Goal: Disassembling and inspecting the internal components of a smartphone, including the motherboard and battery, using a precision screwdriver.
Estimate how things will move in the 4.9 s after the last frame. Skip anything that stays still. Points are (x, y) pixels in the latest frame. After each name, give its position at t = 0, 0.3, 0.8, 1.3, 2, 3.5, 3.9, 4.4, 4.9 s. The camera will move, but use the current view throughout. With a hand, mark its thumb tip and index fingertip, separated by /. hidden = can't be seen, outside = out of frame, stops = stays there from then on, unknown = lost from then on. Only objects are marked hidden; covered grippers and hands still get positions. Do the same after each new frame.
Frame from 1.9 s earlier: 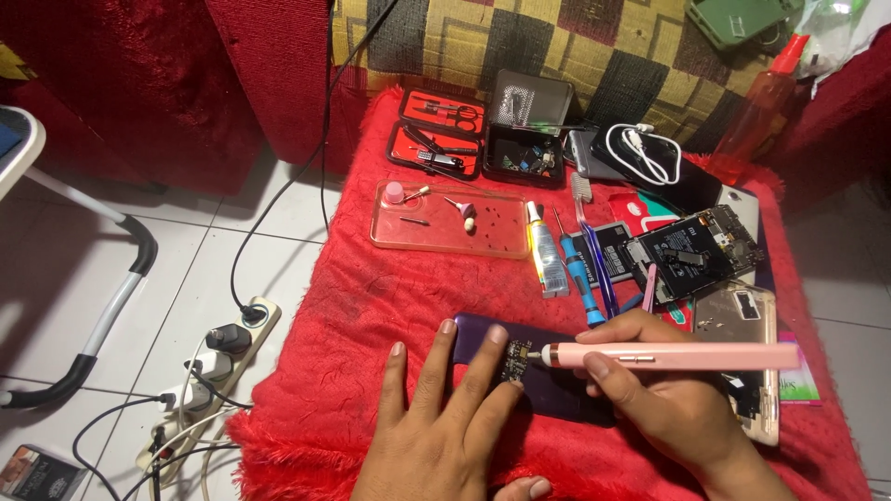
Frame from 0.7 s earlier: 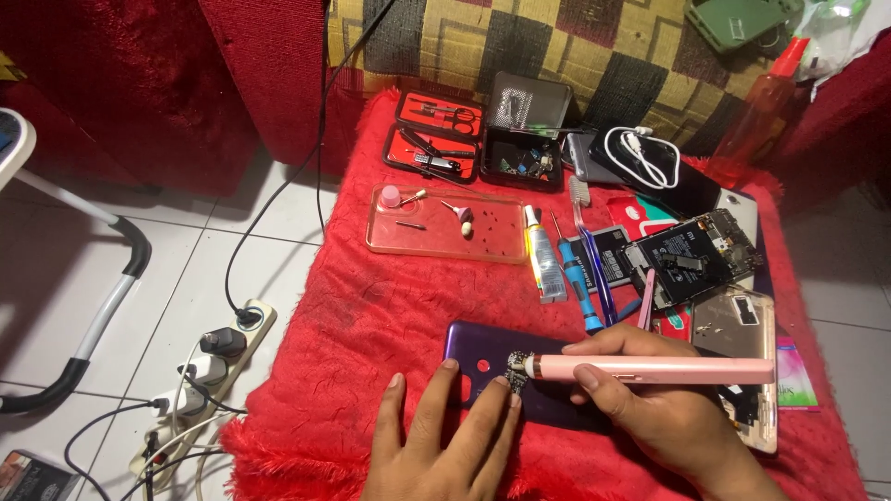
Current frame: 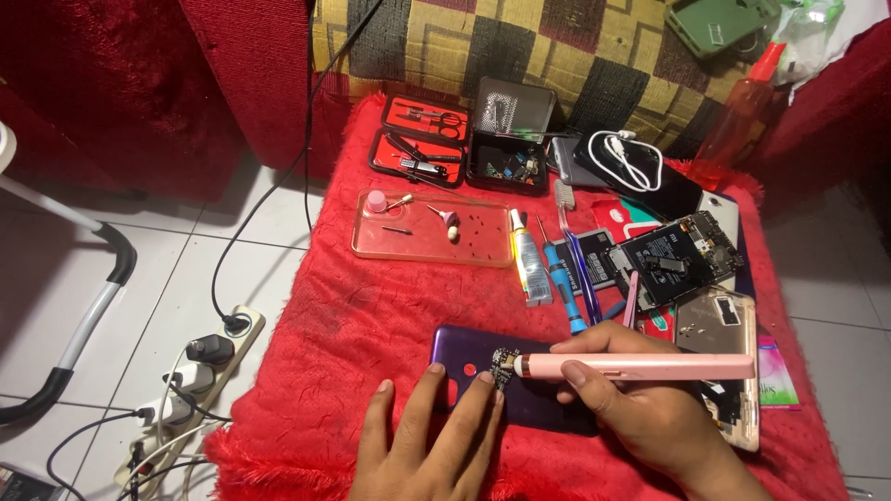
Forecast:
left hand: (479, 435)/(499, 394) (528, 475)/(492, 388) (530, 481)/(493, 386) (532, 482)/(497, 389) (531, 487)/(494, 388) (534, 483)/(496, 385) stops
right hand: (569, 373)/(556, 359) (572, 371)/(556, 356) (574, 365)/(559, 350) (578, 361)/(561, 349) (579, 365)/(564, 352) (577, 364)/(562, 347) stops

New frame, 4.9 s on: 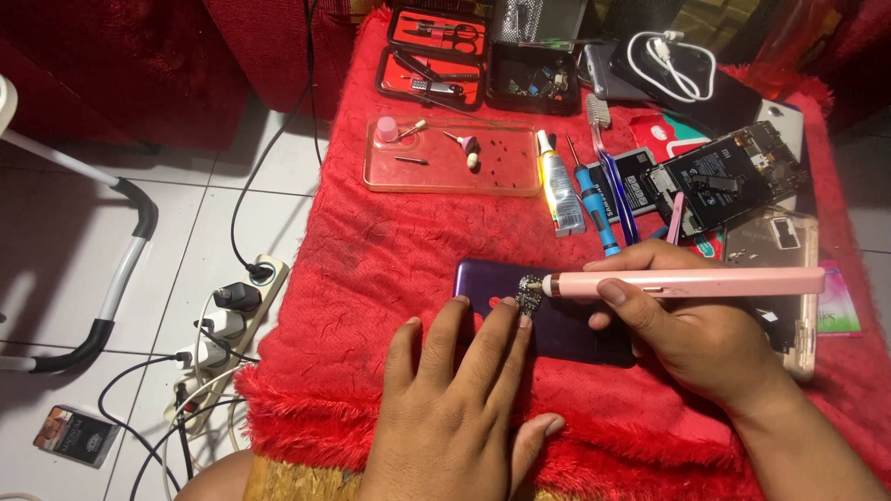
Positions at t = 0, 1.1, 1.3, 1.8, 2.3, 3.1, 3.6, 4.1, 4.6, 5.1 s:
pink rotary grinder pen: (682, 284) (686, 281) (685, 280) (690, 280) (687, 282) (681, 286) (688, 283) (709, 278) (707, 280) (696, 280)
small grinding bit: (535, 285) (538, 280) (536, 278) (540, 275) (538, 277) (532, 277) (539, 279) (553, 276) (553, 284) (543, 283)
right hand: (608, 293)/(592, 276) (615, 285)/(595, 274) (613, 282)/(594, 272) (617, 281)/(601, 271) (614, 287)/(596, 271) (606, 296)/(591, 270) (616, 288)/(598, 271) (634, 275)/(621, 271) (631, 280)/(618, 274) (621, 284)/(606, 273)

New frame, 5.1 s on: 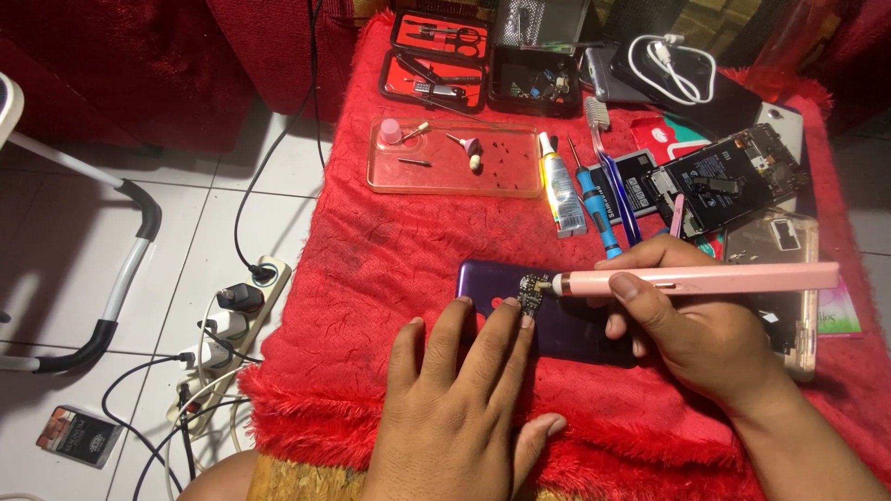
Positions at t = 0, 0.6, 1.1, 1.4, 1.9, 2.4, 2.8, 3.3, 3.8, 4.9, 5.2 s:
pink rotary grinder pen: (695, 280) (677, 292) (738, 293) (753, 348) (579, 263) (569, 268) (574, 265) (582, 272) (586, 279) (580, 269) (575, 276)
purple toothbrush: (614, 174) (614, 174) (614, 174) (614, 174) (629, 155) (694, 194) (722, 177) (706, 186) (710, 189) (723, 173) (719, 181)
small grinding bit: (543, 284) (529, 286) (571, 253) hidden hidden hidden hidden hidden hidden hidden hidden
left hand: (564, 416)/(519, 321) (565, 418)/(520, 322) (563, 427)/(509, 325) (624, 415)/(588, 304) (615, 162)/(612, 130) (598, 184)/(603, 140) (603, 181)/(623, 137) (612, 177)/(634, 134) (616, 189)/(634, 148) (616, 180)/(633, 141) (613, 191)/(625, 150)
right hand: (620, 284)/(606, 274) (604, 304)/(587, 277) (687, 287)/(652, 254) (710, 360)/(673, 326) (629, 200)/(650, 202) (718, 220)/(704, 224) (752, 184)/(755, 192) (727, 200)/(720, 211) (738, 201)/(724, 200) (738, 184)/(738, 192) (746, 196)/(739, 189)

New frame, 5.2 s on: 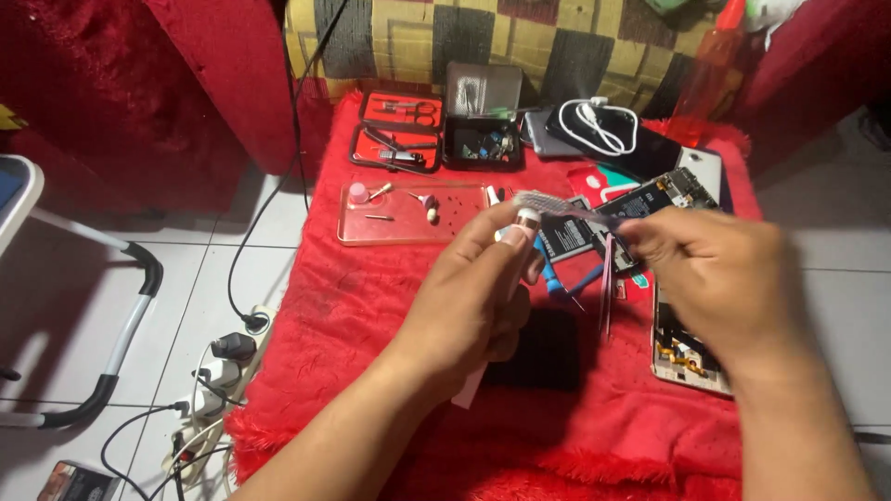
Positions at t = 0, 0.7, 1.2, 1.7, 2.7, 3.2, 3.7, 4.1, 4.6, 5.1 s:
pink rotary grinder pen: (497, 306) (460, 272) (643, 261) (613, 288) (95, 192) (546, 214) (653, 203) (612, 227) (569, 242) (569, 242)
small circuit board: (458, 325) (458, 325) (458, 325) (458, 325) (458, 325) (488, 304) (522, 280) (552, 260) (550, 241) (502, 206)
purple toothbrush: (610, 221) (626, 216) (568, 250) (568, 250) (568, 250) (568, 250) (568, 250) (568, 250) (568, 217) (569, 248)
small grinding bit: hidden (477, 152) (564, 247) (557, 260) (397, 184) (419, 184) (419, 184) (419, 184) (419, 184) hidden
left hand: (514, 236)/(532, 201) (458, 194)/(488, 146) (540, 288)/(561, 229) (548, 282)/(548, 239) (275, 133)/(256, 212) (522, 233)/(522, 156) (480, 328)/(478, 312) (543, 247)/(531, 245) (531, 234)/(528, 221) (437, 194)/(495, 175)
right hand: (634, 232)/(632, 226) (646, 225)/(653, 221) (620, 228)/(594, 245) (584, 254)/(570, 279) (390, 180)/(391, 156) (672, 211)/(639, 192) (597, 252)/(598, 214) (589, 301)/(572, 244) (598, 278)/(579, 232) (597, 258)/(606, 304)

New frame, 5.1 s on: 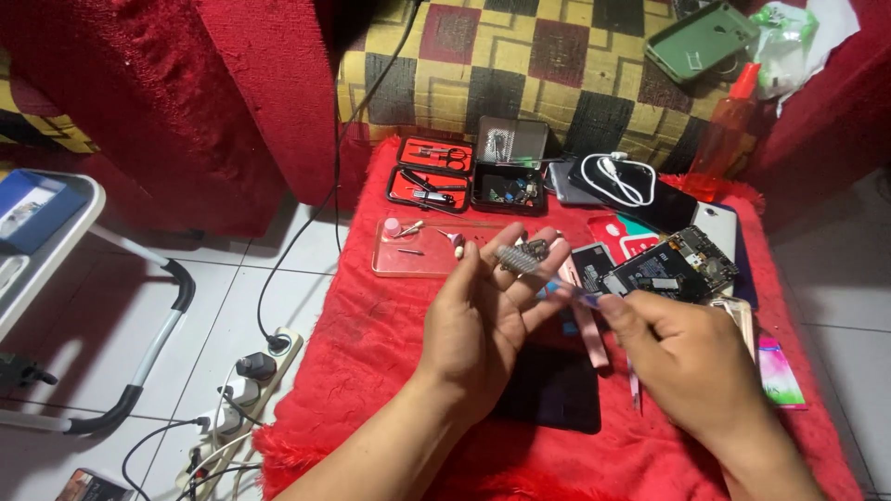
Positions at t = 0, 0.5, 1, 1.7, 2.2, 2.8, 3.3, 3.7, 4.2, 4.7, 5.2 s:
small circuit board: (525, 256) (510, 256) (512, 250) (521, 252) (530, 257) (521, 250) (525, 253) (538, 260) (536, 282) (498, 268) (495, 267)
purple toothbrush: (585, 296) (593, 280) (582, 280) (575, 288) (566, 294) (591, 286) (612, 273) (651, 254) (529, 300) (589, 287) (613, 271)
left hand: (465, 241)/(518, 225) (475, 247)/(516, 231) (454, 238)/(509, 229) (455, 238)/(517, 231) (467, 240)/(526, 232) (433, 237)/(521, 227) (428, 236)/(528, 222) (509, 258)/(537, 236) (470, 262)/(545, 233) (417, 231)/(509, 213) (459, 228)/(504, 221)
right hand: (612, 308)/(619, 352) (613, 288)/(638, 327) (596, 290)/(610, 319) (591, 302)/(585, 299) (579, 304)/(590, 331) (602, 290)/(615, 309) (628, 281)/(642, 310) (666, 281)/(633, 309) (532, 336)/(539, 298) (612, 298)/(604, 305) (629, 283)/(631, 282)

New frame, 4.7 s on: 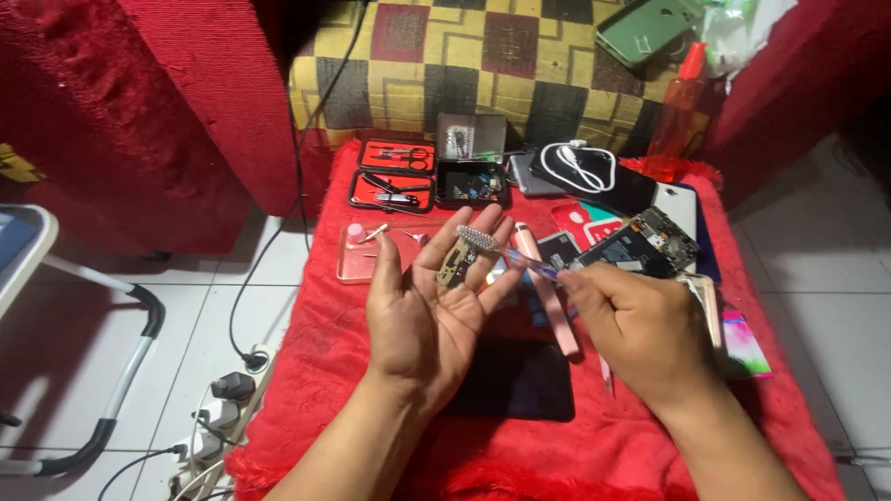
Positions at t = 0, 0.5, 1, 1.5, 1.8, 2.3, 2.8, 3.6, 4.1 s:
small circuit board: (458, 263) (454, 263) (463, 261) (470, 269) (474, 274) hidden hidden hidden hidden
purple toothbrush: (550, 274) (571, 257) (608, 254) (559, 264) stops
black phone speaker module: (624, 266) (625, 264) (626, 262) (628, 260) (641, 289) (647, 328) (704, 329) (633, 406) (633, 406)
left hand: (377, 233)/(467, 208) (416, 227)/(465, 216) (475, 265)/(506, 225) (506, 287)/(526, 264) (500, 272)/(511, 252) (523, 344)/(545, 321) (527, 370)/(557, 350) (533, 345)/(548, 331) (543, 341)/(555, 332)
right hand: (574, 283)/(568, 291) (589, 268)/(592, 266) (616, 272)/(610, 255) (632, 273)/(631, 254) (624, 299)/(623, 283) (630, 308)/(614, 299) (701, 315)/(687, 306) (624, 323)/(615, 304) (630, 311)/(576, 241)

